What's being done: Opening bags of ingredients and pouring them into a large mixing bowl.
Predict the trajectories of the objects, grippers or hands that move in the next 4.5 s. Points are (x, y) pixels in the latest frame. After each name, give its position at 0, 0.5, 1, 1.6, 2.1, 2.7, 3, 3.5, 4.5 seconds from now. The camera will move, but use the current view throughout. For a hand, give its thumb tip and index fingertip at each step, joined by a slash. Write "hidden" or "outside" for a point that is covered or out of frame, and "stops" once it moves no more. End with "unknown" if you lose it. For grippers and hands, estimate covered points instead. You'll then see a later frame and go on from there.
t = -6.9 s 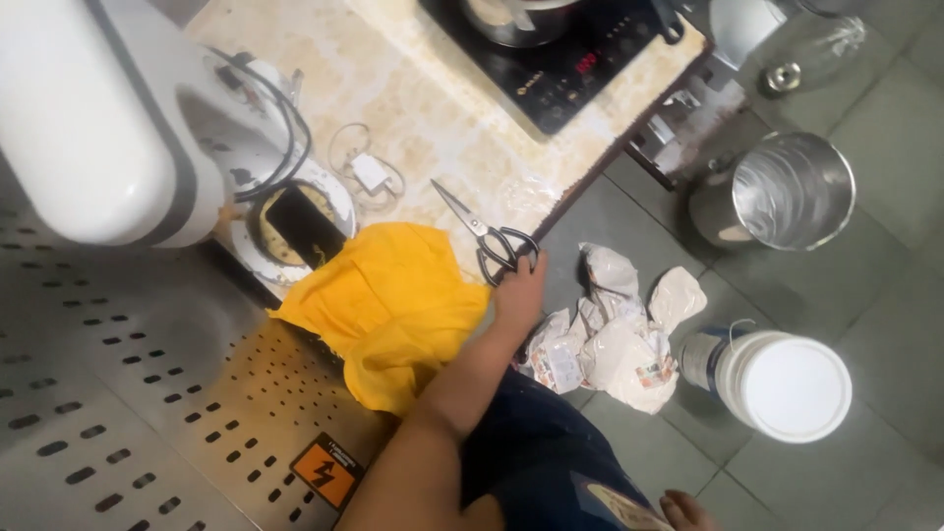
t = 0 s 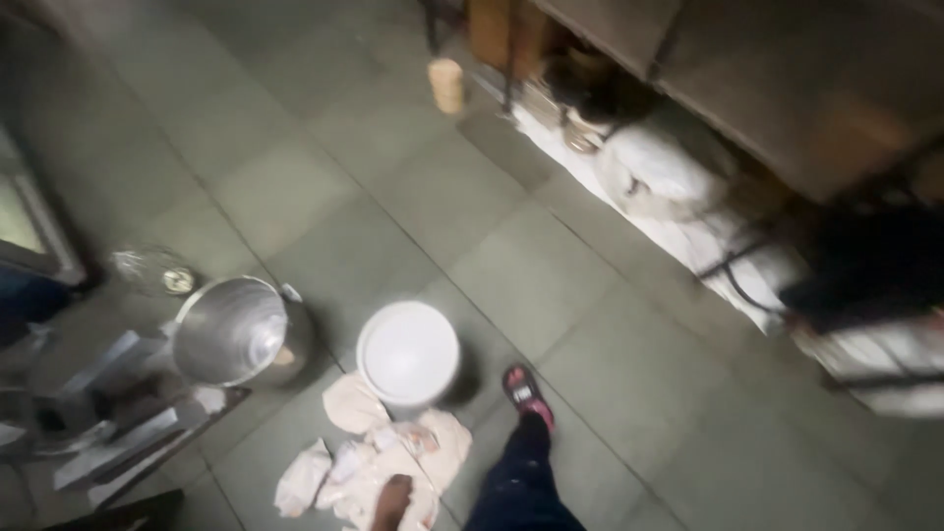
black-handled scissors: hidden hidden hidden (341, 158) (287, 232) (254, 249) (246, 245) (233, 252) (244, 243)
plastic bucket with white lid: (410, 357) (410, 357) (410, 357) (391, 330) (378, 339) (344, 312) (327, 298) (298, 276) hidden
large steel mixing bowl: (239, 333) (239, 333) (239, 333) (239, 333) (239, 333) (239, 333) (239, 333) (239, 333) (270, 317)
left hand: (415, 475)/(418, 482) (470, 352)/(470, 354) (428, 352)/(430, 360) (398, 341)/(382, 364) (381, 341)/(370, 357) (405, 301)/(406, 302) (406, 316)/(411, 320) (295, 268)/(297, 275) (297, 334)/(305, 332)

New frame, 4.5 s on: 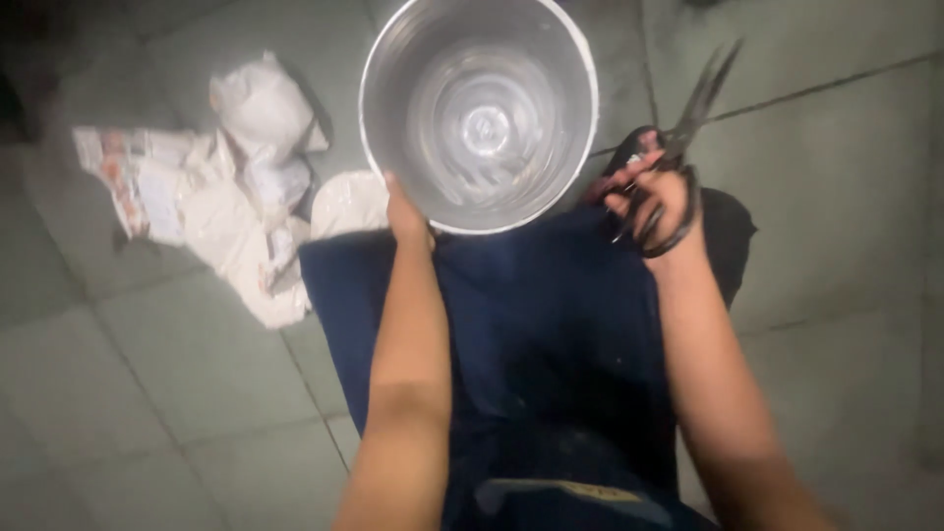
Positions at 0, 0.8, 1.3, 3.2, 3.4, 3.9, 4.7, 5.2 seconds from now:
black-handled scissors: (674, 159) (644, 155) (669, 186) hidden (536, 316) (698, 481) outside (657, 496)
large steel mixing bowl: (479, 115) (516, 71) (533, 76) stops
white ingredient packet: (350, 204) (350, 204) (350, 204) (235, 158) (153, 184) outside outside outside
left hand: (382, 174)/(407, 180) (494, 160)/(500, 168) (439, 287)/(377, 228) (253, 179)/(263, 182) (217, 207)/(216, 198) (431, 438)/(438, 375) (533, 528)/(561, 478) outside
right hand: (646, 173)/(645, 159) (623, 166)/(624, 148) (641, 205)/(641, 186) unknown

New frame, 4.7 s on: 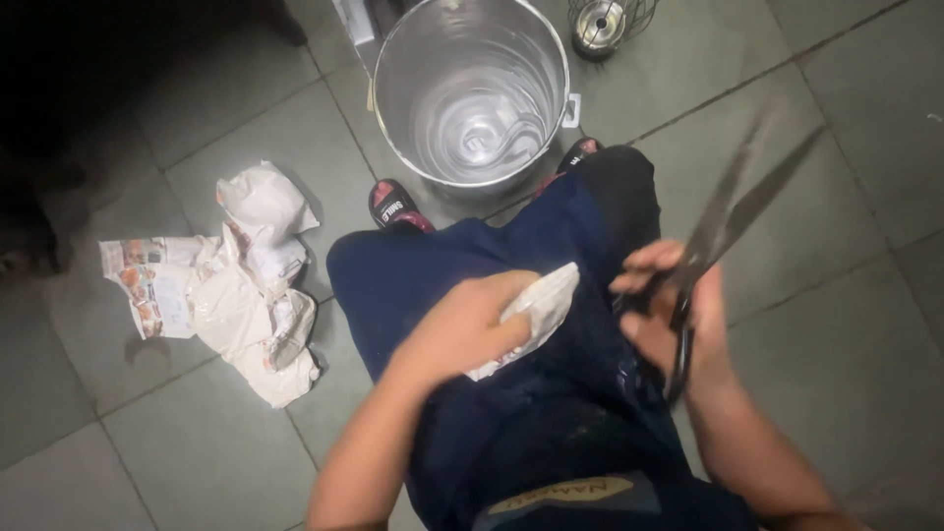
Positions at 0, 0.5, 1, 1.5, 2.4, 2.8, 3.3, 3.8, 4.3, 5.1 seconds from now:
black-handled scissors: (696, 265) (640, 277) (566, 177) (670, 133) (688, 385) (712, 366) (706, 344) (764, 344) (724, 319) (804, 315)
white ingredient packet: (531, 317) (585, 322) (511, 325) (529, 308) (590, 285) (593, 290) (591, 298) (614, 294) (640, 286) (628, 282)
left hand: (535, 320)/(548, 277) (561, 325)/(559, 314) (493, 366)/(487, 351) (513, 356)/(510, 338) (563, 263)/(560, 251) (563, 264)/(564, 254) (565, 272)/(565, 262) (583, 276)/(588, 266) (594, 312)/(625, 289) (604, 282)/(602, 272)
right hand: (613, 330)/(643, 267) (604, 337)/(614, 277) (561, 225)/(585, 191) (642, 168)/(666, 146) (655, 374)/(669, 326) (660, 388)/(668, 322) (666, 398)/(662, 342) (777, 394)/(750, 298) (764, 337)/(703, 272) (818, 364)/(796, 285)

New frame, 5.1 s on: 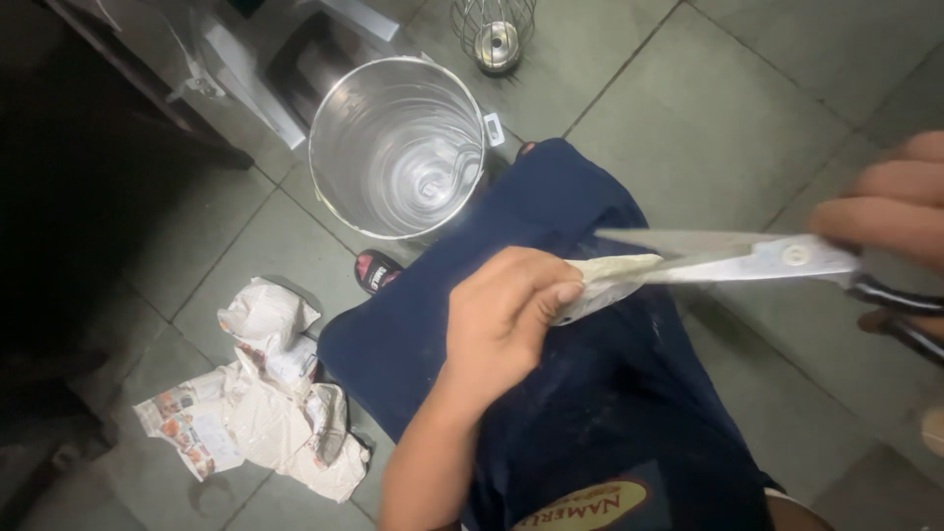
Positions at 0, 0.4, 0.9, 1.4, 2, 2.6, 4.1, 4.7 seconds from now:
black-handled scissors: (819, 261) (716, 347) (708, 332) (694, 350) (709, 345) (763, 201) (840, 213) (826, 205)
white ingredient packet: (597, 283) (581, 291) (569, 282) (551, 280) (560, 291) (606, 283) (630, 267) (626, 258)
left hand: (578, 288)/(574, 278) (572, 285)/(569, 279) (567, 284)/(563, 275) (582, 276)/(578, 265) (599, 278)/(596, 269) (586, 321)/(562, 247) (524, 284)/(523, 273) (553, 271)/(542, 240)
right hand: (849, 309)/(802, 232) (676, 388)/(689, 320) (664, 384)/(678, 313) (659, 382)/(674, 316) (670, 370)/(684, 303) (687, 271)/(725, 222) (757, 238)/(809, 213) (745, 246)/(803, 213)

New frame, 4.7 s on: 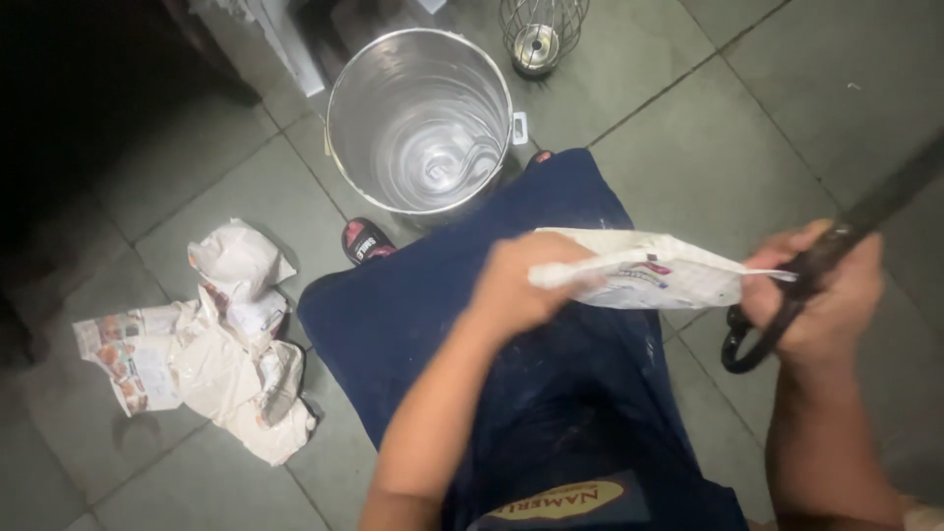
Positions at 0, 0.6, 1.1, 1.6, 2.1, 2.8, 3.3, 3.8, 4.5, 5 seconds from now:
black-handled scissors: (829, 248) (827, 229) (775, 294) (799, 249) (765, 250) (753, 251) (737, 260) (727, 268) (684, 277) (680, 281)
white ingredient packet: (646, 271) (634, 258) (567, 237) (566, 241) (583, 245) (577, 246) (590, 249) (605, 256) (612, 262) (623, 282)
left hand: (580, 274)/(572, 242) (533, 227)/(531, 194) (471, 202)/(484, 176) (472, 210)/(482, 191) (491, 212)/(500, 195) (488, 210)/(497, 192) (504, 212)/(514, 195) (533, 225)/(540, 211) (575, 234)/(578, 221) (612, 258)/(610, 251)
right hand: (753, 276)/(806, 253) (759, 252)/(812, 226) (767, 360)/(780, 247) (797, 334)/(784, 212) (779, 326)/(751, 208) (760, 311)/(740, 221) (733, 307)/(734, 231) (716, 308)/(715, 240) (668, 322)/(672, 247) (673, 340)/(674, 250)

